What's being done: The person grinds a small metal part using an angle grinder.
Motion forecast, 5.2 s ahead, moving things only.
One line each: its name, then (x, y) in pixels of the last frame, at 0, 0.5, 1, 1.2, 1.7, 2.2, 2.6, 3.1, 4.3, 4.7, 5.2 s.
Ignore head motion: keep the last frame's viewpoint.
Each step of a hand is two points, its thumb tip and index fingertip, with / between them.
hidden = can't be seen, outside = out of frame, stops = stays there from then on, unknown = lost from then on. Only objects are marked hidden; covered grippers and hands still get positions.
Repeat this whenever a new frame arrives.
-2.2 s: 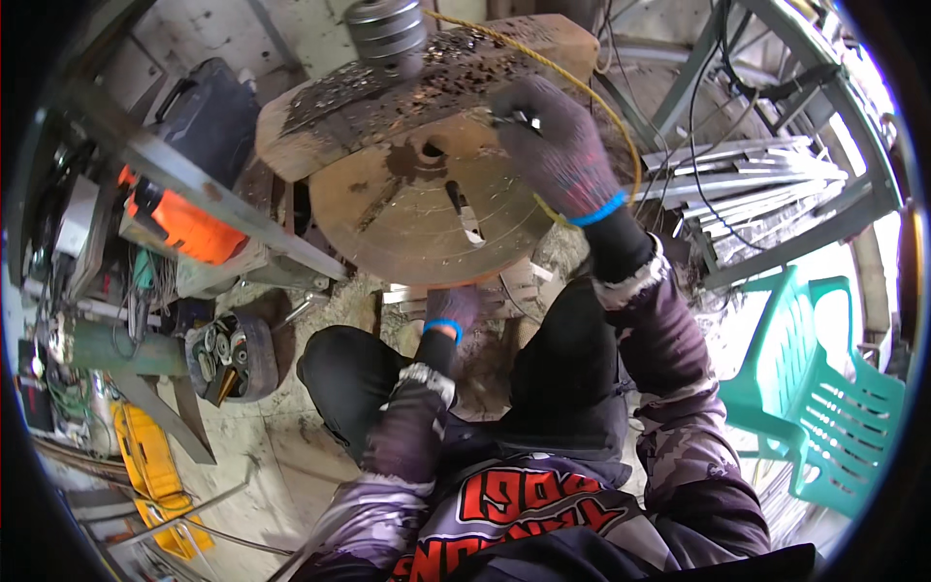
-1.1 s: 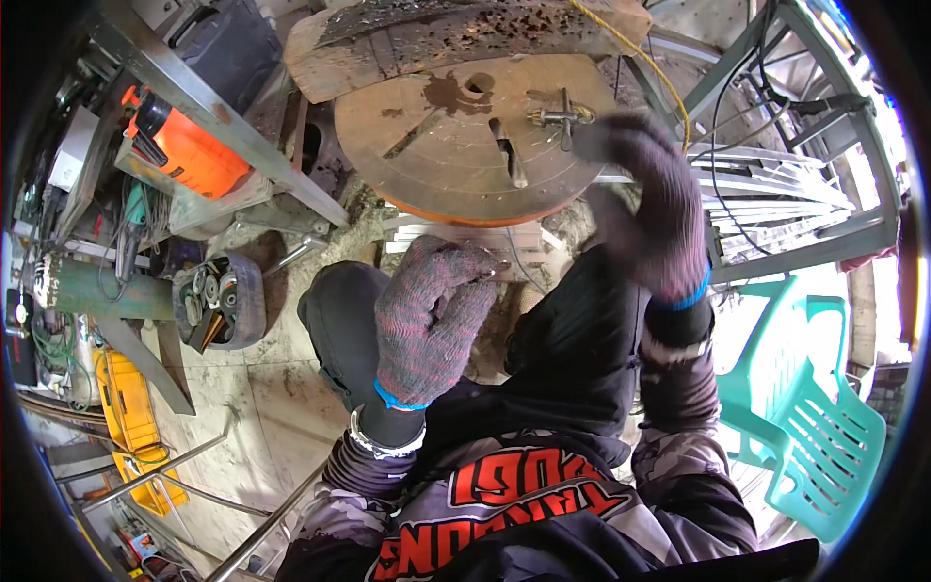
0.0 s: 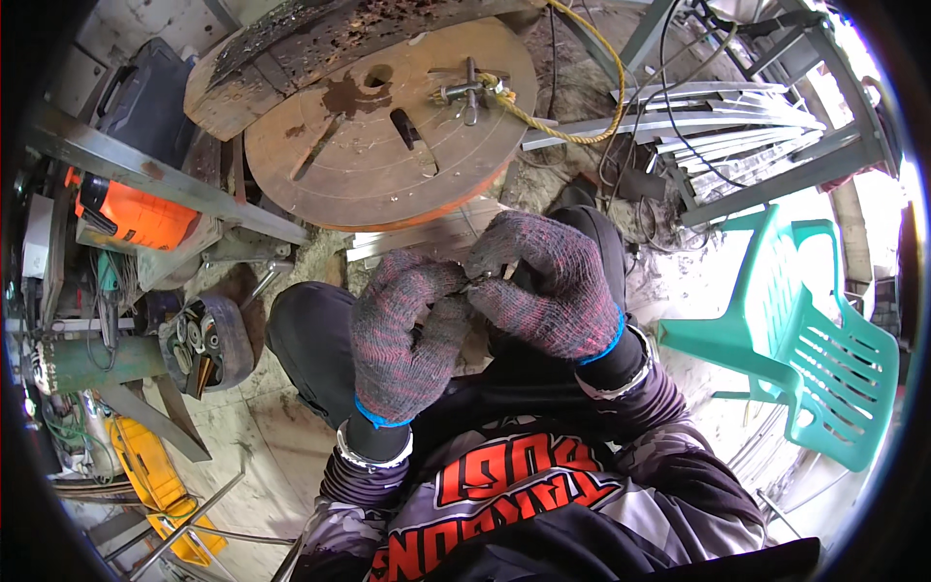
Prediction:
small drill bit: (471, 282) (473, 281) (477, 278) (475, 278) hidden hidden hidden hidden (601, 315) (628, 320) (610, 320)
beige extension socket: hidden hidden hidden hidden hidden (649, 350) (649, 350) (649, 350) (592, 352) stops
black plug with adapter: hidden hidden hidden hidden hidden (647, 352) (647, 352) (647, 352) (592, 362) (593, 363) (584, 366)
left hand: (451, 300)/(453, 276) (451, 311)/(456, 290) (456, 308)/(464, 292) (452, 307)/(457, 291) (469, 310)/(473, 308) (507, 308)/(503, 306) (502, 300)/(494, 295) (527, 288)/(513, 291) (600, 328)/(587, 313) (617, 339)/(622, 322) (594, 339)/(604, 328)
right hand: (475, 308)/(475, 274) (473, 304)/(481, 277) (478, 299)/(485, 276) (477, 299)/(483, 277) (647, 244)/(650, 223) (601, 313)/(604, 308) (527, 311)/(527, 305) (564, 343)/(562, 341) (587, 366)/(592, 364) (581, 377)/(603, 358) (574, 373)/(590, 365)

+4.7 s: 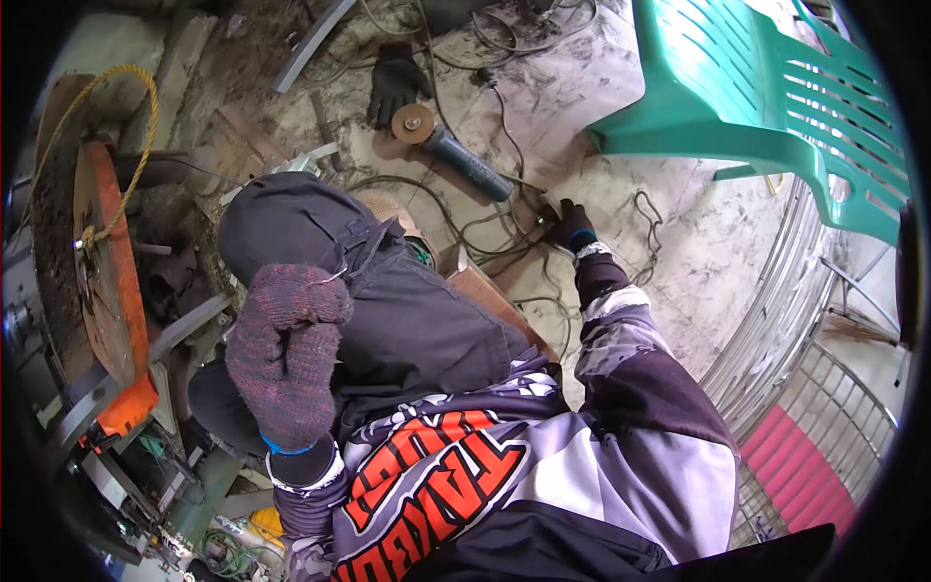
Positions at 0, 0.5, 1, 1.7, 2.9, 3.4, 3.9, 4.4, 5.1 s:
small drill bit: (343, 278) (346, 277) hidden hidden hidden (310, 190) (294, 250) (306, 251) (316, 243)
beige extension socket: (537, 205) (541, 211) (571, 182) (560, 161) (559, 146) stops
black plug with adapter: (540, 221) (534, 228) (556, 198) (545, 176) hidden (455, 206) stops
black power plug with cord: (484, 77) (484, 77) (484, 77) (484, 77) (484, 77) (484, 77) (484, 77) (484, 77) (560, 167)
left hand: (331, 321)/(324, 296) (333, 318)/(334, 300) (532, 170)/(533, 164) (525, 213)/(526, 212) (437, 220)/(435, 211) (301, 216)/(306, 202) (283, 257)/(284, 241) (294, 257)/(298, 238) (304, 245)/(310, 228)
right hand: (545, 235)/(562, 201) (535, 235)/(553, 215) (565, 212)/(565, 197) (556, 191)/(555, 181) (560, 153)/(554, 158) (488, 165)/(495, 138) (517, 161)/(516, 150) (528, 146)/(533, 137) (569, 181)/(564, 185)

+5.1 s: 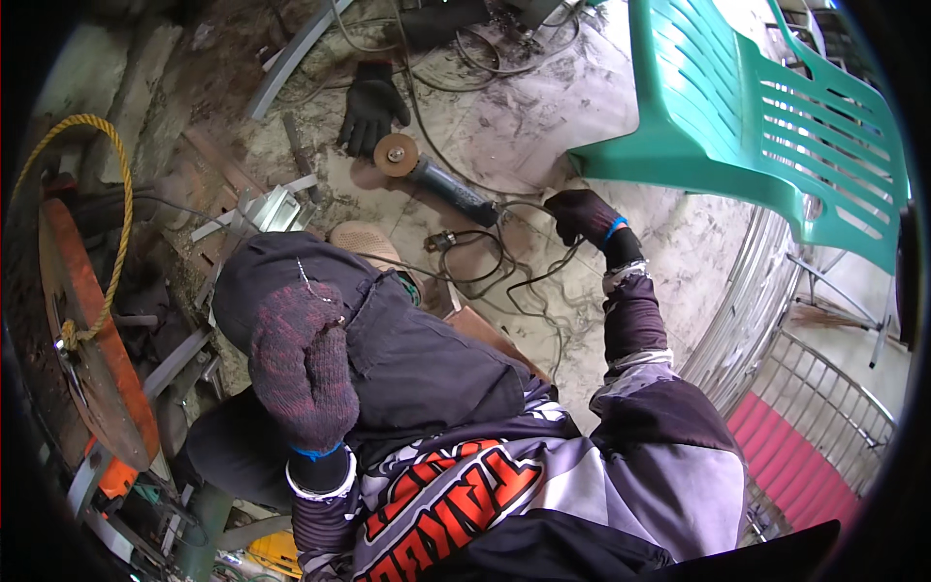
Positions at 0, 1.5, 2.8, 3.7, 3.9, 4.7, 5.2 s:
small drill bit: (337, 323) (357, 327) (372, 318) (373, 310) (375, 310) (379, 300) (302, 289)
beige extension socket: (556, 191) (556, 191) (557, 195) (567, 188) (553, 185) (550, 163) (502, 231)
black power plug with cord: (554, 207) (560, 201) (561, 205) (566, 201) (552, 197) (538, 187) (492, 239)
left hand: (323, 325)/(329, 308) (339, 327)/(337, 313) (352, 328)/(352, 308) (360, 317)/(358, 301) (355, 318)/(353, 301) (356, 312)/(352, 293) (301, 313)/(293, 297)
right hand: (552, 210)/(545, 211) (562, 196)/(574, 210) (569, 196)/(577, 205) (557, 221)/(576, 184) (547, 214)/(569, 183) (536, 201)/(566, 172) (425, 183)/(442, 170)

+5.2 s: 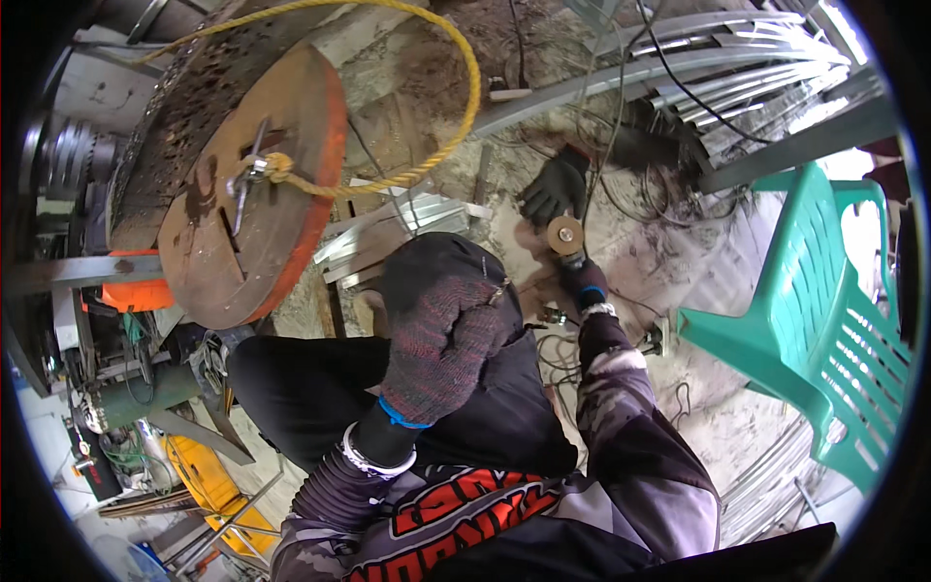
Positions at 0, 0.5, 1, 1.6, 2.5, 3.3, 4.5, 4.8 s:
small drill bit: (498, 295) (615, 404) (610, 403) (603, 401) (599, 398) (507, 283) (544, 245) (543, 241)
angle grinder: (573, 259) (719, 424) outside (488, 493) (426, 494) (505, 506) (470, 505) (474, 484)
left hand: (482, 312)/(487, 296) (602, 411)/(613, 396) (568, 405)/(581, 396) (579, 411)/(585, 402) (568, 402)/(578, 398) (484, 294)/(486, 281) (509, 245)/(513, 233) (511, 243)/(516, 231)
right hand: (558, 270)/(574, 267) (694, 276)/(672, 251) (675, 326)/(620, 265) (686, 280)/(631, 236) (628, 280)/(597, 252) (585, 357)/(673, 280) (571, 363)/(660, 283) (574, 360)/(654, 283)

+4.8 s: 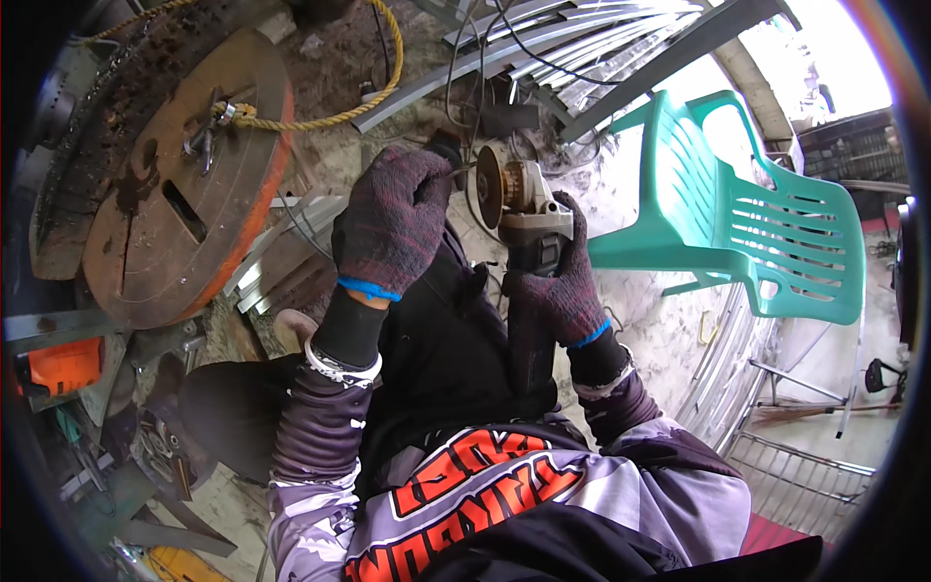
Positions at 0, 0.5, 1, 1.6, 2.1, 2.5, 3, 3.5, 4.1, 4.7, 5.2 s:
small drill bit: (463, 169) (458, 174) (456, 175) (458, 176) (457, 175) (437, 170) (443, 178) (458, 178) stops
left hand: (436, 178)/(439, 165) (438, 179)/(441, 169) (437, 180)/(439, 167) (438, 179)/(442, 167) (436, 181)/(441, 168) (422, 197)/(426, 177) (422, 203)/(427, 184) (436, 191)/(436, 178) (433, 182)/(435, 169) stops

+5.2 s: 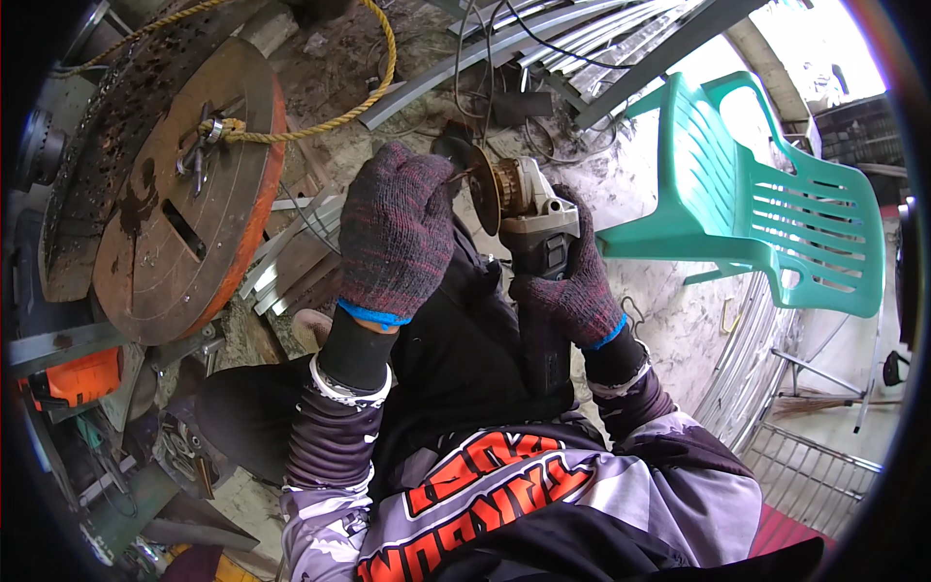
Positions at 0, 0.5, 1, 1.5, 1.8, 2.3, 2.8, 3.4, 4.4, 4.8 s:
small drill bit: (461, 173) (460, 174) (462, 172) (460, 172) (429, 176) (429, 189) (449, 179) (469, 175) stops
left hand: (434, 181)/(437, 168) (435, 180)/(436, 168) (436, 180)/(440, 168) (434, 176)/(437, 165) (420, 211)/(424, 194) (421, 217)/(428, 190) (421, 207)/(432, 186) (433, 193)/(444, 175) stops
right hand: (515, 286)/(553, 192) (516, 286)/(552, 193) (516, 286)/(554, 193) (514, 285)/(553, 191) (532, 279)/(575, 190) (533, 278)/(568, 194) (530, 283)/(568, 194) (522, 285)/(564, 190) (521, 288)/(557, 193) (520, 288)/(557, 194)

